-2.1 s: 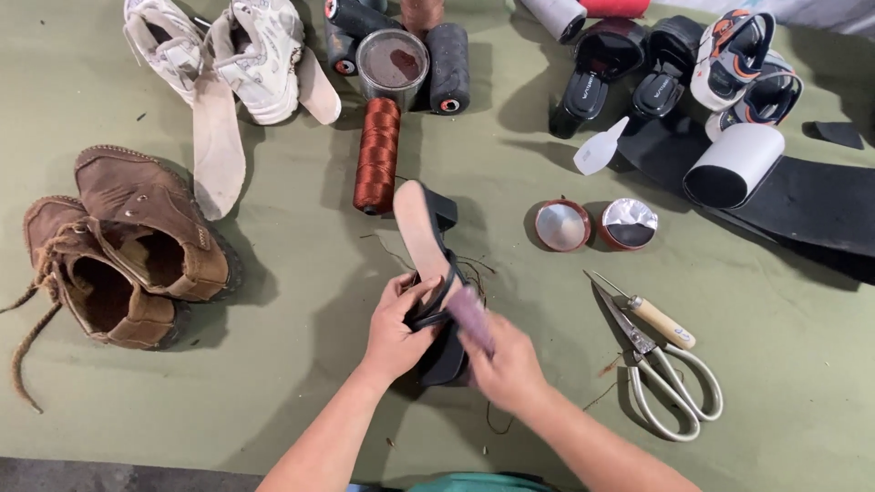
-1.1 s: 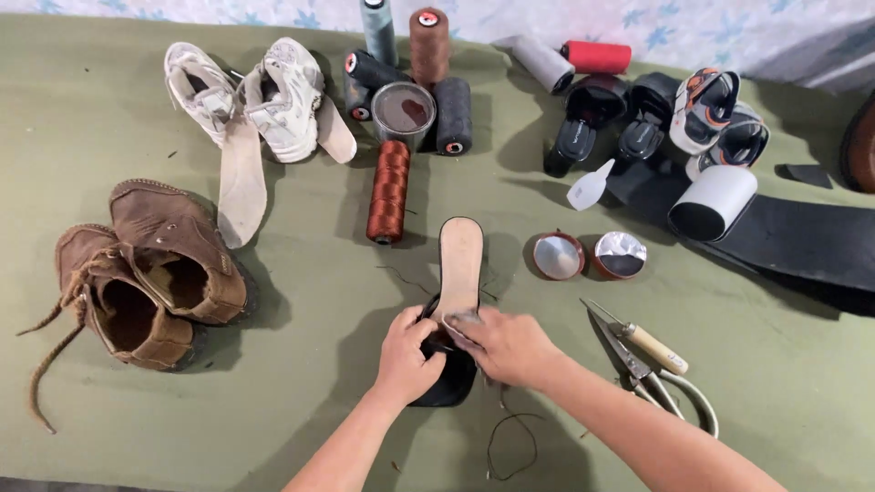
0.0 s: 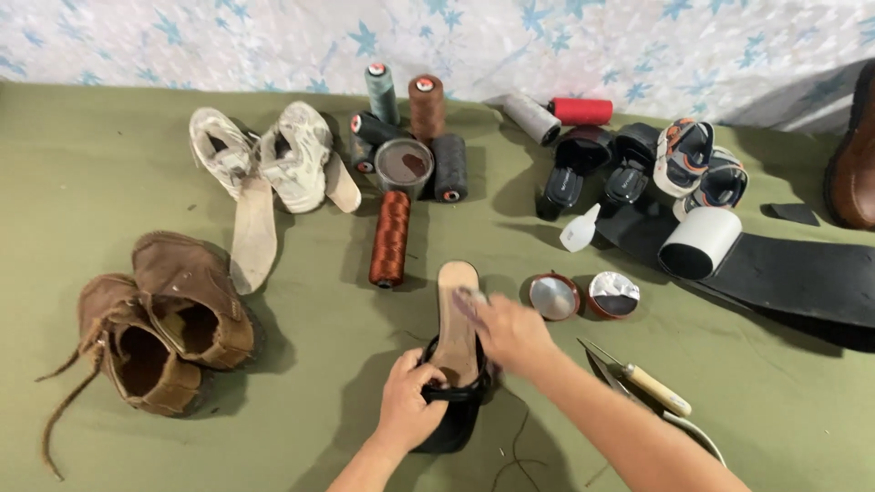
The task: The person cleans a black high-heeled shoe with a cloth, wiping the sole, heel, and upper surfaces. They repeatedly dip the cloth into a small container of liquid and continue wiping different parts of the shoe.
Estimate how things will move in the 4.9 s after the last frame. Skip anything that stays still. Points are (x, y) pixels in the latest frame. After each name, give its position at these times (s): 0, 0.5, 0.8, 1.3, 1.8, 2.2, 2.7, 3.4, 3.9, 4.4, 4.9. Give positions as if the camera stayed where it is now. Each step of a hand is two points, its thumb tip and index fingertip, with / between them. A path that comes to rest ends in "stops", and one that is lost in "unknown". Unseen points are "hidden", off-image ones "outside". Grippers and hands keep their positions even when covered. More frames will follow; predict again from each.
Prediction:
mauve cleaning cloth: (470, 307) (467, 321) (469, 319) (462, 301) (466, 334) (491, 330) (488, 343) (491, 404) (631, 343) (625, 348) (617, 377)
left hand: (441, 390)/(437, 387) (441, 389)/(440, 389) (437, 393)/(425, 387) (442, 390)/(442, 386) (440, 393)/(445, 380) (443, 393)/(447, 377) (441, 393)/(445, 378) (460, 437)/(434, 370) (452, 448)/(427, 384) (454, 448)/(416, 376) (452, 437)/(431, 408)
right hand: (476, 321)/(462, 296) (478, 339)/(468, 312) (483, 335)/(481, 327) (477, 319)/(471, 306) (480, 352)/(467, 324) (488, 339)/(492, 328) (481, 359)/(494, 360) (489, 407)/(482, 408) (633, 322)/(628, 315) (626, 318)/(627, 331) (616, 340)/(603, 330)

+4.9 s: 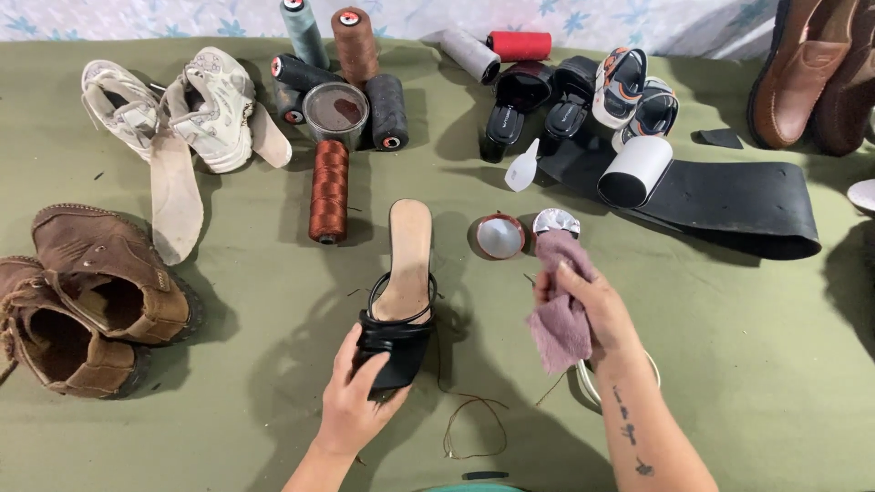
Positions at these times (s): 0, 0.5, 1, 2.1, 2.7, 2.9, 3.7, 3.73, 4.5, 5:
black high-heeled sandal with tan insole: (402, 302) (409, 303) (409, 305) (412, 305) (408, 304) (407, 300) (408, 317) (409, 321) (407, 337) (417, 332)
mauve cleaning cloth: (561, 303) (535, 332) (600, 269) (574, 271) (585, 297) (568, 318) (492, 384) (490, 384) (444, 397) (474, 370)
left hand: (410, 381)/(386, 355) (372, 385)/(396, 359) (398, 380)/(407, 364) (398, 382)/(409, 363) (399, 378)/(407, 362) (388, 380)/(409, 355) (424, 342)/(406, 316) (426, 344)/(414, 321) (434, 368)/(428, 340) (445, 367)/(447, 329)
right hand: (558, 268)/(547, 261) (538, 304)/(511, 284) (600, 240)/(594, 234) (567, 247)/(566, 256) (571, 255)/(560, 245) (558, 280)/(542, 266) (492, 353)/(485, 344) (492, 356)/(491, 342) (449, 407)/(438, 386) (469, 396)/(456, 365)

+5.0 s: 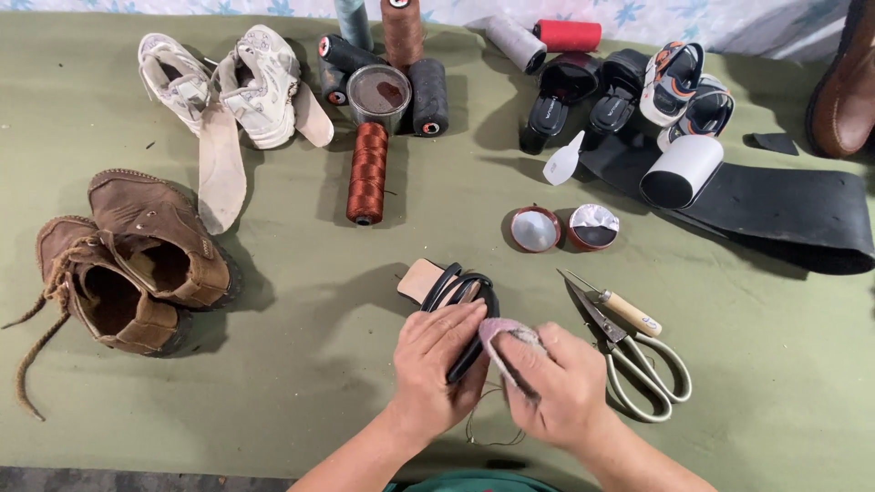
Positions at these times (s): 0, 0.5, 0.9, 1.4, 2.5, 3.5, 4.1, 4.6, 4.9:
black high-heeled sandal with tan insole: (454, 313) (465, 301) (459, 301) (459, 299) (454, 301) (414, 335) (425, 323) (431, 320) (434, 310)
mauve cleaning cloth: (507, 355) (493, 376) (519, 332) (496, 354) (507, 353) (464, 379) (469, 389) (481, 368) (481, 363)
left hand: (479, 350)/(484, 312) (501, 321)/(496, 296) (492, 325)/(490, 294) (496, 320)/(491, 294) (489, 321)/(483, 301) (429, 390)/(419, 362) (445, 364)/(439, 335) (455, 349)/(449, 321) (457, 336)/(456, 307)
right hand: (501, 380)/(490, 349) (496, 381)/(487, 359) (513, 345)/(509, 321) (496, 359)/(488, 337) (510, 321)/(499, 291) (464, 384)/(445, 351) (467, 381)/(454, 342) (474, 351)/(460, 312) (474, 354)/(482, 347)

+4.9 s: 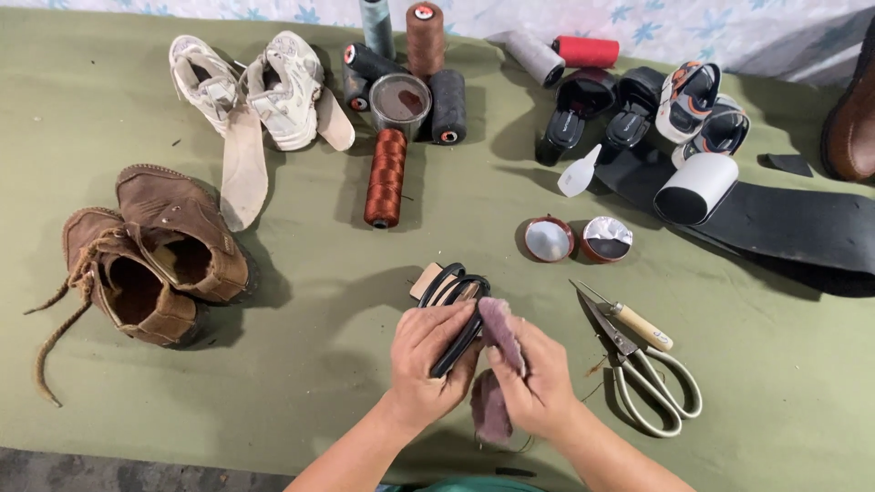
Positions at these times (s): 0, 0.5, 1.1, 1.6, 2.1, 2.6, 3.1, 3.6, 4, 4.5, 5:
black high-heeled sandal with tan insole: (453, 312) (476, 322) (461, 340) (466, 352) (455, 348) (471, 355) (482, 360) (471, 364) (478, 365) (498, 379) (486, 375)
mauve cleaning cloth: (496, 366) (525, 325) (510, 329) (516, 317) (489, 347) (513, 345) (520, 359) (508, 377) (513, 379) (537, 371) (517, 385)
left hand: (474, 338)/(474, 310) (501, 352)/(501, 279) (492, 272)/(523, 268) (494, 269)/(504, 283) (472, 264)/(488, 272) (489, 278)/(501, 277) (498, 287)/(506, 279) (486, 290)/(496, 281) (490, 299)/(499, 287) (513, 315)/(519, 296) (495, 311)/(503, 294)
right hand: (491, 357)/(497, 351) (490, 347)/(507, 290) (482, 321)/(501, 283) (508, 330)/(507, 306) (489, 349)/(489, 334) (500, 381)/(513, 339) (510, 370)/(519, 340) (504, 390)/(514, 363) (504, 392)/(511, 361) (524, 386)/(543, 354) (510, 395)/(515, 362)

